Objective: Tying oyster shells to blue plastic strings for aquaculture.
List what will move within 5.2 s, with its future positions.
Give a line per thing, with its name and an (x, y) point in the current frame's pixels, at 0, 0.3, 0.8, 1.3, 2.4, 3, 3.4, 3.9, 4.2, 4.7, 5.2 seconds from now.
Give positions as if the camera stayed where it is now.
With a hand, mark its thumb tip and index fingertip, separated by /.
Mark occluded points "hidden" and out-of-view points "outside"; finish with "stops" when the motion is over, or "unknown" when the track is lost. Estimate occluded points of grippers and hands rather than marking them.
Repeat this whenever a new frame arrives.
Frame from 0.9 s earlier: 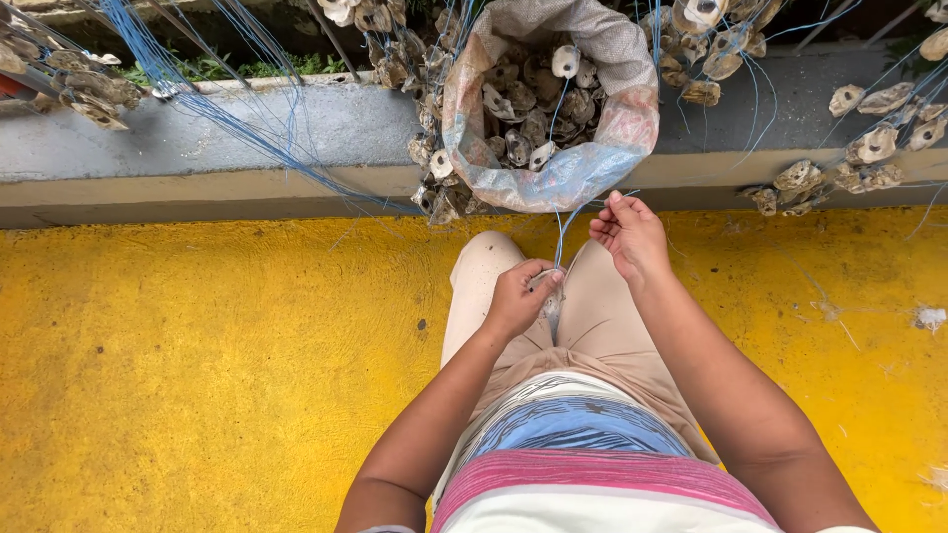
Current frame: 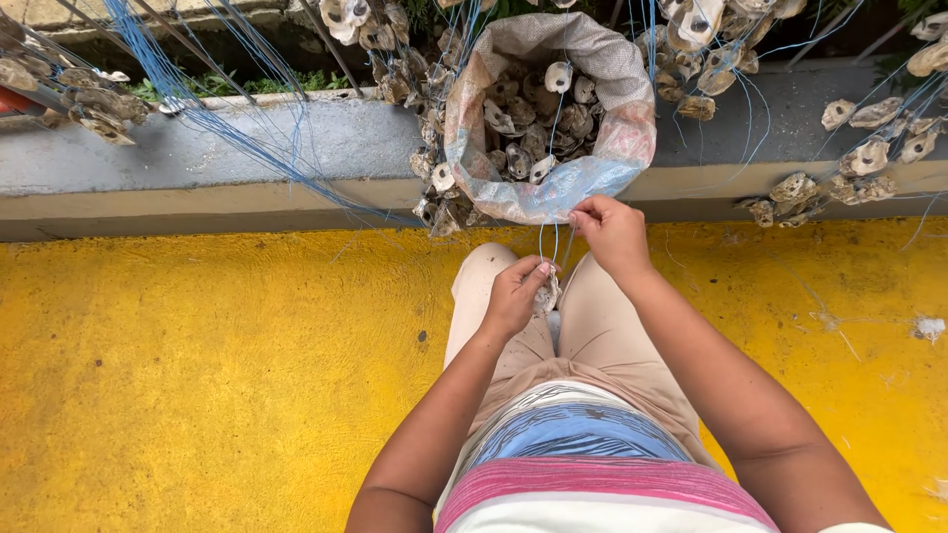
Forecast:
left hand: (548, 266)/(558, 272) (553, 267)/(564, 272) (563, 277)/(572, 277) (562, 273)/(572, 275) (554, 263)/(565, 274) (548, 265)/(550, 270) (544, 261)/(544, 269) (541, 257)/(552, 259) (538, 257)/(550, 265) (533, 255)/(544, 266) (544, 261)/(555, 269)
right hand: (575, 212)/(577, 209) (586, 206)/(585, 208) (569, 215)/(568, 216) (582, 205)/(586, 204) (588, 197)/(587, 197) (587, 206)/(587, 205) (582, 208)/(582, 208) (567, 220)/(564, 220) (575, 209)/(573, 210) (565, 221)/(563, 221) (553, 228)/(551, 227)

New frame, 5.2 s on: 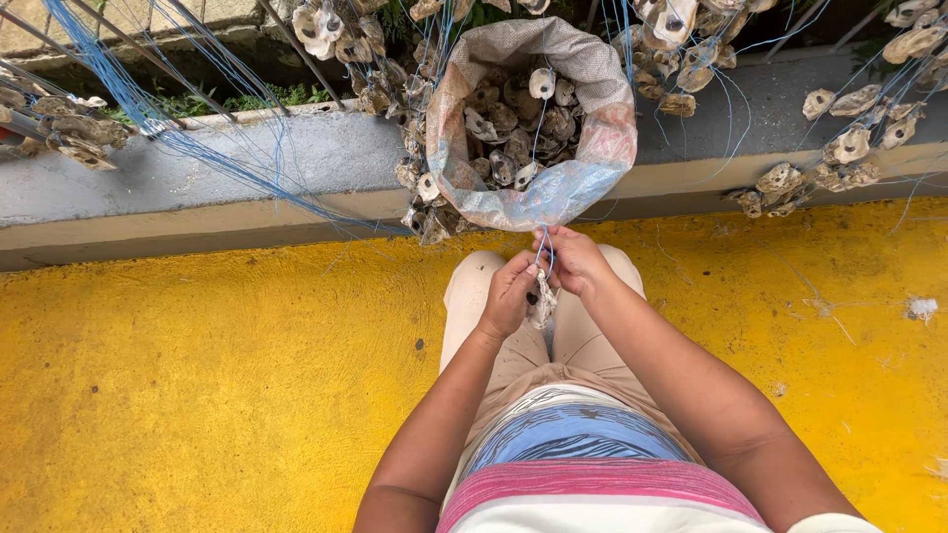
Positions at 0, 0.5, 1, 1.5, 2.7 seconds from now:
oyster shell: (542, 299) (547, 290) (539, 273) (540, 289) (532, 277)
blue plastic string with shells tied on: (545, 244) (536, 237) (555, 235) (525, 243) (508, 236)
left hand: (533, 265)/(545, 273) (541, 259)/(546, 251) (536, 251)/(550, 249) (529, 255)/(547, 249) (512, 236)/(522, 248)
right hand: (542, 231)/(539, 230) (535, 267)/(542, 228) (534, 285)/(534, 265) (544, 352)/(540, 333) (565, 302)/(551, 277)

